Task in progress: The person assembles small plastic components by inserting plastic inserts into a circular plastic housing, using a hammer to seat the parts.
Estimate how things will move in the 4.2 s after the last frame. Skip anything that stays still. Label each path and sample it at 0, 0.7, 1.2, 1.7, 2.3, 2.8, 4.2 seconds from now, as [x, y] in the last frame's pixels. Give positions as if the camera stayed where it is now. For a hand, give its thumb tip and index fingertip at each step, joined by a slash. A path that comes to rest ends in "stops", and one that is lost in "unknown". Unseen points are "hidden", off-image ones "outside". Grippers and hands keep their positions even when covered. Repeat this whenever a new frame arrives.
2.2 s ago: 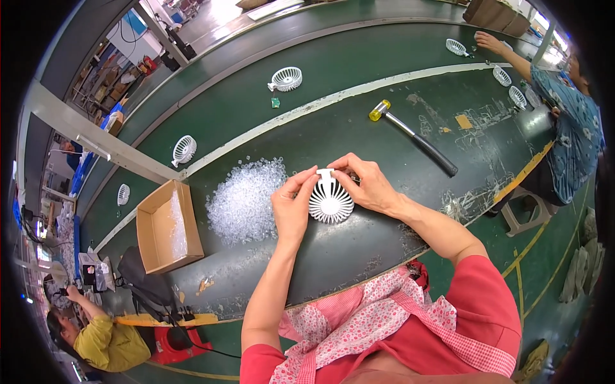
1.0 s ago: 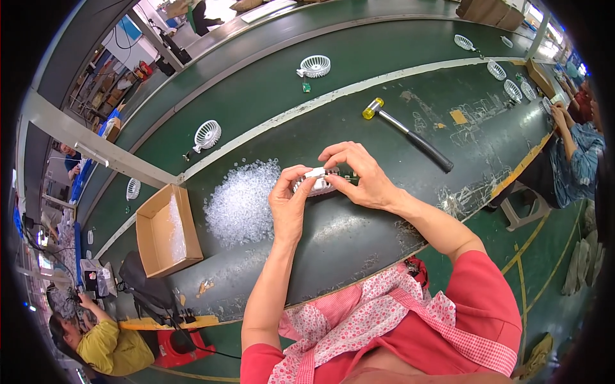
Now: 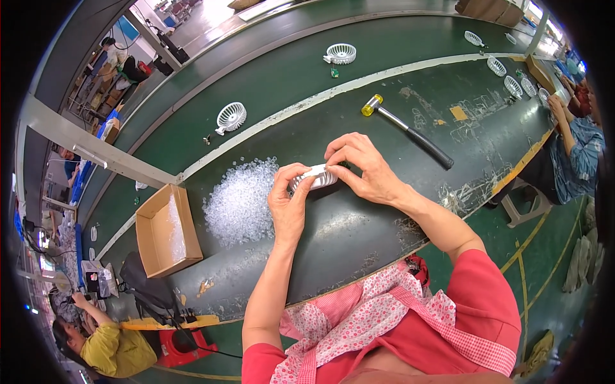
white round plastic fan housing: [315, 179] [312, 180] [326, 202] [325, 207] [313, 186] [312, 190] [321, 155]
left hand: [311, 180]/[306, 172] [314, 179]/[309, 173] [306, 177]/[311, 170] [307, 177]/[314, 172] [313, 181]/[310, 172] [318, 185]/[315, 177] [309, 173]/[290, 154]
right hand: [333, 173]/[333, 166] [327, 179]/[328, 169] [333, 172]/[333, 164] [334, 174]/[336, 168] [333, 178]/[330, 165] [330, 185]/[328, 178] [328, 160]/[331, 152]

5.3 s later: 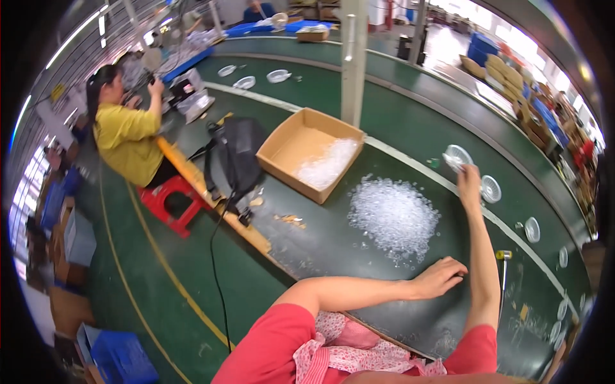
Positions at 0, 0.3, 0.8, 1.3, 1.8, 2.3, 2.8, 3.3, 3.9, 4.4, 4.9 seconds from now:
white round plastic fan housing: [458, 158] [469, 230] [478, 246] [480, 244] [492, 258] [488, 268] [482, 271] [485, 272] [482, 268] [460, 266] [471, 269]
yellow-headed hammer with black grip: [504, 284] [504, 284] [504, 284] [504, 284] [504, 284] [504, 284] [504, 284] [499, 286] [488, 273] [489, 278] [489, 278]
left hand: [458, 279]/[462, 271] [456, 276]/[468, 269] [442, 257]/[455, 253] [438, 253]/[452, 249] [447, 263]/[454, 259] [446, 271]/[460, 252] [439, 279]/[455, 263] [440, 278]/[455, 264] [443, 274]/[455, 259] [429, 230]/[430, 227] [445, 237]/[446, 236]
right hand: [460, 173]/[459, 168] [478, 249]/[476, 244] [460, 261]/[465, 246] [451, 268]/[454, 266] [460, 267]/[457, 263] [471, 251]/[471, 251] [465, 259]/[466, 258] [494, 285]/[499, 277] [484, 276]/[487, 268] [464, 261]/[465, 255] [462, 260]/[465, 253]

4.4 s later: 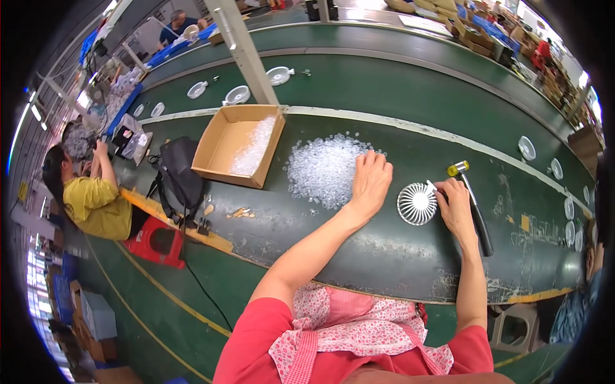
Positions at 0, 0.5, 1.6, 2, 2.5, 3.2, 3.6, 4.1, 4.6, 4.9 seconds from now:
white round plastic fan housing: [417, 204] [403, 210] [390, 215] [391, 210] [394, 204] [389, 193] [387, 194] [408, 177] [469, 119] [469, 119]
white round plastic fan housing: [237, 95] [237, 95] [237, 95] [237, 95] [237, 95] [237, 95] [237, 95] [237, 95] [237, 95] [350, 102]
left hand: [387, 173]/[387, 170] [402, 176]/[405, 174] [414, 195]/[417, 188] stops
right hand: [437, 194]/[437, 187] [431, 194]/[433, 186] [427, 200]/[430, 194] [426, 198]/[432, 193] [426, 197]/[430, 189] [430, 201]/[436, 197] [426, 202]/[432, 195] [442, 175]/[445, 173] [387, 112]/[390, 100] [376, 109]/[384, 109]

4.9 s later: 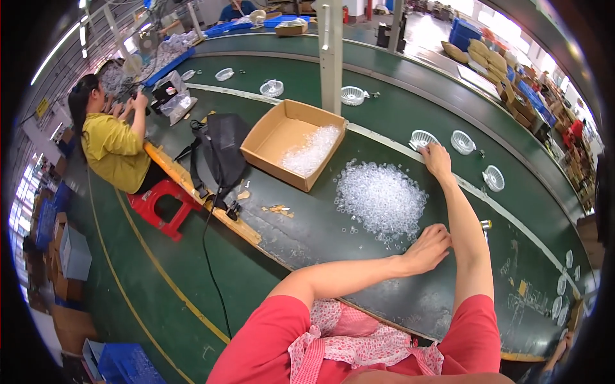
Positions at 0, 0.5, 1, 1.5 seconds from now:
white round plastic fan housing: [424, 142] [481, 221] [490, 239] [480, 231]
left hand: [445, 253]/[452, 240] [437, 244]/[453, 231] [440, 247]/[450, 240] [435, 242]/[443, 238]
right hand: [420, 149]/[426, 152] [454, 243]/[458, 236] [456, 248]/[460, 241] [445, 254]/[450, 251]

